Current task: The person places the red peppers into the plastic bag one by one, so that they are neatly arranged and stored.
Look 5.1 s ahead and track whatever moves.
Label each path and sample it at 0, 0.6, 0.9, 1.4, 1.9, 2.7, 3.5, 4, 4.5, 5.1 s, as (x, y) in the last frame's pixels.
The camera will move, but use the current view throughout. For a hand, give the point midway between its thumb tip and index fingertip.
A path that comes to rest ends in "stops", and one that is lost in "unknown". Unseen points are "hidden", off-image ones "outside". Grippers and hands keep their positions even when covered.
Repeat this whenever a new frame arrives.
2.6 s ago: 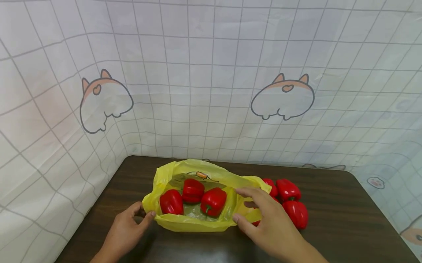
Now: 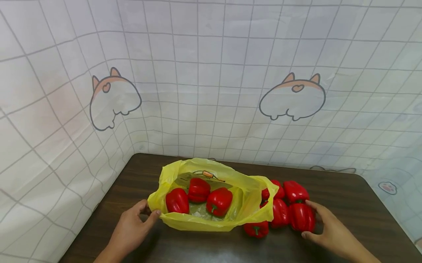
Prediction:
red bell pepper: (301, 217) (302, 217) (302, 218) (308, 215) (306, 207) (296, 191) (269, 179) (251, 178) (233, 179) (218, 185)
right hand: (298, 215) (299, 216) (300, 218) (307, 215) (304, 205) (296, 189) (272, 177) (254, 176) (236, 177) (221, 182)

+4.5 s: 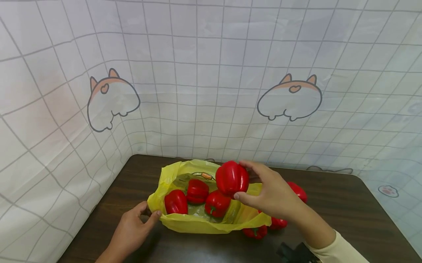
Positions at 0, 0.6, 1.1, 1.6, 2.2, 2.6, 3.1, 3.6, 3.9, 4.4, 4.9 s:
red bell pepper: (232, 179) (217, 185) (211, 189) (205, 192) (188, 221) stops
red bell pepper: (278, 222) (278, 222) (278, 222) (278, 222) (278, 222) (278, 222) (278, 222) (278, 222) (278, 222) (278, 213) (277, 213)
right hand: (235, 177) (220, 182) (214, 186) (208, 189) (209, 186) (222, 183) (262, 180) (277, 200) (276, 207) (274, 211) (273, 211)

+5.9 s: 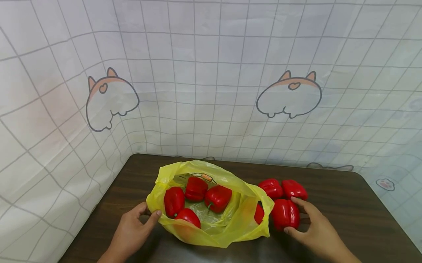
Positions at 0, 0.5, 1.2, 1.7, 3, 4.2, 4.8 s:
red bell pepper: (286, 215) (288, 202) (277, 185) (261, 174) (217, 189) (205, 207) (205, 207)
right hand: (283, 210) (287, 199) (278, 182) (263, 172) (219, 184) (210, 185) (246, 179)

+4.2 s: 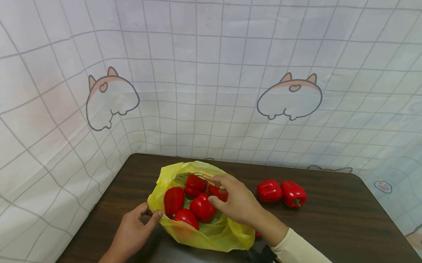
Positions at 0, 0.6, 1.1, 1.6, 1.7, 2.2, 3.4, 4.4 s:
red bell pepper: (258, 235) hidden hidden hidden hidden hidden (259, 219) (280, 213)
right hand: (209, 186) (246, 181) (264, 188) (264, 204) (263, 206) (256, 211) (253, 215) (277, 209)

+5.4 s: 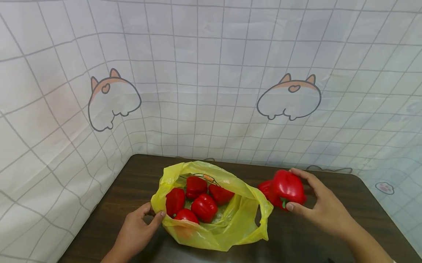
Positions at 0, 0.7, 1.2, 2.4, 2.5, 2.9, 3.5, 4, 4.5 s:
red bell pepper: (288, 189) (270, 181) (250, 181) (210, 189) (208, 189) (199, 190) (193, 187) (187, 193) (187, 193)
right hand: (283, 185) (270, 177) (250, 179) (211, 185) (208, 185) (199, 185) (193, 182) (192, 181) (209, 178)

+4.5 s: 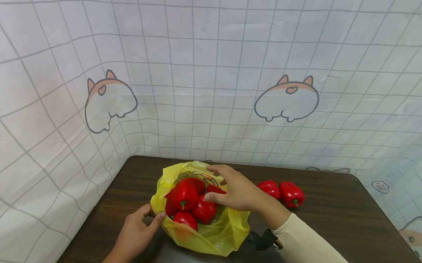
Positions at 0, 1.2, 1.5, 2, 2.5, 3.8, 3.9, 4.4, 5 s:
red bell pepper: (291, 194) (291, 194) (291, 194) (291, 194) (290, 193) (295, 191) (295, 190) (288, 185) (277, 182)
right hand: (206, 180) (257, 183) (271, 183) (283, 185) (284, 186) (290, 187) (290, 186) (285, 182) (274, 179)

